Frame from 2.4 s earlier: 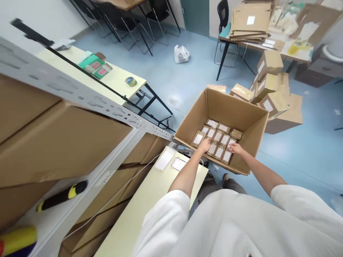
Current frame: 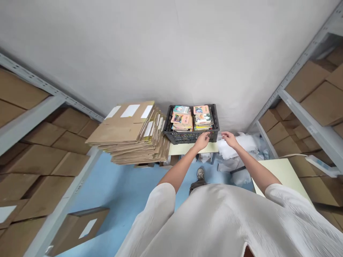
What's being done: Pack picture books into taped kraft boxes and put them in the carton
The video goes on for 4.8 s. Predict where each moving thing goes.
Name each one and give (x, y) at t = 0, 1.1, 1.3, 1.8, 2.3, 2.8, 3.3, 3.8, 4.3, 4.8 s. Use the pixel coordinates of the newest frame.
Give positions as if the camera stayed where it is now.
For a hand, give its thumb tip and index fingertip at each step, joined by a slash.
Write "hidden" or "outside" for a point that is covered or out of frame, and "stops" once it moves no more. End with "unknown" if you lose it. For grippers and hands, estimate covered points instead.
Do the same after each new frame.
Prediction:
small peach picture book: (203, 119) (199, 114) (200, 114) (221, 111) (271, 155) (289, 197) (288, 200) (288, 199) (285, 200) (283, 199)
left hand: (208, 138)/(211, 133) (197, 118)/(200, 112) (196, 116)/(200, 113) (215, 115)/(220, 115) (259, 153)/(263, 156) (278, 188)/(276, 191) (279, 191)/(276, 193) (275, 190)/(274, 192) (269, 190)/(278, 196) (268, 191)/(273, 193)
right hand: (223, 136)/(221, 135) (204, 115)/(202, 113) (205, 115)/(203, 115) (227, 118)/(224, 117) (273, 166)/(270, 164) (289, 209)/(284, 206) (286, 212)/(282, 210) (282, 212)/(280, 207) (271, 208)/(272, 201) (274, 205)/(275, 199)

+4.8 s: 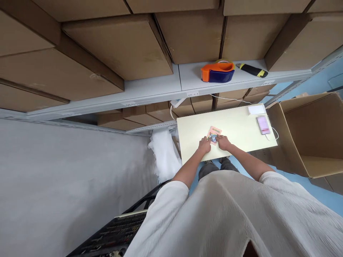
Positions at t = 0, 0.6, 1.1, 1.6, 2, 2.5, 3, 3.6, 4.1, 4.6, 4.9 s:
small peach picture book: (214, 135) (212, 135) (212, 134) (216, 133) (208, 136) (209, 136) (213, 136) (205, 135) (205, 136) (194, 128) (186, 125)
left hand: (209, 145)/(210, 139) (209, 147)/(212, 140) (210, 149)/(212, 140) (213, 137)/(213, 131) (206, 143)/(207, 137) (207, 149)/(208, 143) (212, 146)/(212, 140) (204, 145)/(205, 138) (206, 152)/(208, 143) (196, 147)/(194, 135) (191, 143)/(188, 132)
right hand: (219, 143)/(214, 138) (219, 145)/(216, 139) (217, 140)/(215, 138) (217, 136)/(217, 135) (214, 143)/(212, 140) (214, 143)/(213, 140) (216, 141)/(216, 140) (210, 145)/(207, 142) (215, 150)/(209, 146) (206, 146)/(198, 139) (200, 142)/(192, 135)

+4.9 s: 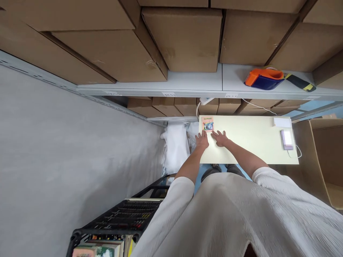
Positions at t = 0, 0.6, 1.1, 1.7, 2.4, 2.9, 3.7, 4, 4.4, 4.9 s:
black and yellow utility knife: (301, 83) (301, 83) (298, 83) (304, 88) (282, 143) (282, 144) (283, 147) stops
orange and blue tape dispenser: (264, 79) (264, 79) (264, 79) (264, 79) (264, 79) (264, 79) (261, 77) (263, 84) (267, 129) (264, 141)
left hand: (209, 142)/(207, 131) (206, 144)/(207, 132) (223, 148)/(224, 138) (237, 153)/(238, 146) (241, 158)/(242, 152) (236, 156)/(238, 150) (222, 150)/(226, 145) (222, 151)/(225, 147) (227, 154)/(230, 150) (227, 157)/(231, 153)
right hand: (217, 144)/(210, 135) (230, 140)/(228, 131) (291, 97)/(294, 88) (297, 96)/(298, 91) (275, 147)/(275, 144) (275, 138)/(273, 135) (264, 84)/(264, 76) (266, 95)/(267, 87) (268, 137)/(270, 135) (263, 146)/(265, 145)

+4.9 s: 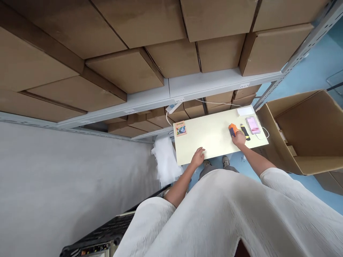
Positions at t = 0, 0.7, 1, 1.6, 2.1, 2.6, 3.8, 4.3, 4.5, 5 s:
white foam wrapping sheet: hidden hidden hidden (167, 157) (167, 157) (167, 157) (154, 161) (162, 144) (176, 144) (193, 145)
left hand: (202, 154)/(205, 150) (198, 154)/(199, 149) (187, 162)/(186, 156) (163, 175)/(162, 169) (165, 171)/(163, 167) (171, 162)/(168, 160) (159, 161)/(157, 157) (164, 151)/(164, 145) (175, 150)/(176, 142) (192, 155)/(193, 148)
right hand: (233, 136)/(235, 134) (220, 128)/(220, 129) (199, 137)/(199, 138) (163, 152)/(163, 152) (163, 148)/(164, 147) (165, 148)/(165, 145) (155, 148)/(153, 150) (169, 140)/(167, 137) (184, 139)/(182, 135) (210, 144)/(208, 140)

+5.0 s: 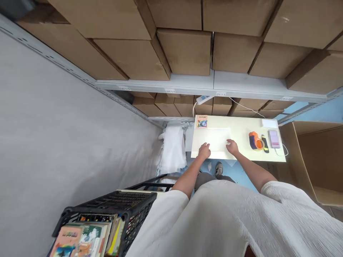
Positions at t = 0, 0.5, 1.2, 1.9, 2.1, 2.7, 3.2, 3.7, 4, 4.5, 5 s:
small peach picture book: (202, 122) (202, 122) (202, 122) (201, 123) (201, 122) (210, 124) (217, 142) (218, 141) (217, 140) (221, 141) (221, 139)
white foam wrapping sheet: (210, 141) (213, 144) (210, 144) (210, 144) (210, 144) (210, 144) (210, 144) (210, 144) (212, 144) (217, 142) (215, 143)
left hand: (209, 150)/(210, 144) (211, 154)/(212, 147) (203, 148)/(204, 141) (202, 150)/(205, 143) (201, 150)/(205, 142) (201, 150)/(204, 142) (200, 149)/(203, 141) (213, 151)/(216, 145) (220, 154)/(224, 147) (224, 155)/(227, 148) (215, 147)/(217, 140)
right hand: (228, 145)/(226, 140) (233, 149)/(230, 147) (225, 147)/(224, 145) (202, 127)/(208, 126) (202, 127)/(208, 125) (214, 129)/(215, 129) (223, 147)/(222, 146) (230, 146)/(232, 145) (230, 145)/(231, 143) (234, 145)/(234, 144) (223, 146)/(220, 144)

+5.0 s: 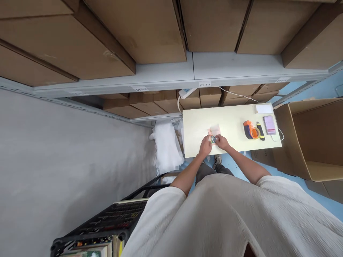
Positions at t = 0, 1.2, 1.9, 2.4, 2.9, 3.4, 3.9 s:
small peach picture book: (214, 134) (215, 136) (210, 136) (216, 135) (221, 133) stops
left hand: (209, 143)/(211, 135) (217, 135)/(217, 136) (205, 142)/(204, 136) (215, 144)/(215, 137) (218, 140)/(220, 135) (222, 143)/(223, 139) (222, 142)/(223, 138)
right hand: (217, 140)/(214, 138) (219, 138)/(219, 137) (212, 142)/(210, 140) (227, 140)/(225, 138) (259, 135)/(259, 132) (257, 137)/(258, 134) (261, 133)/(262, 129)

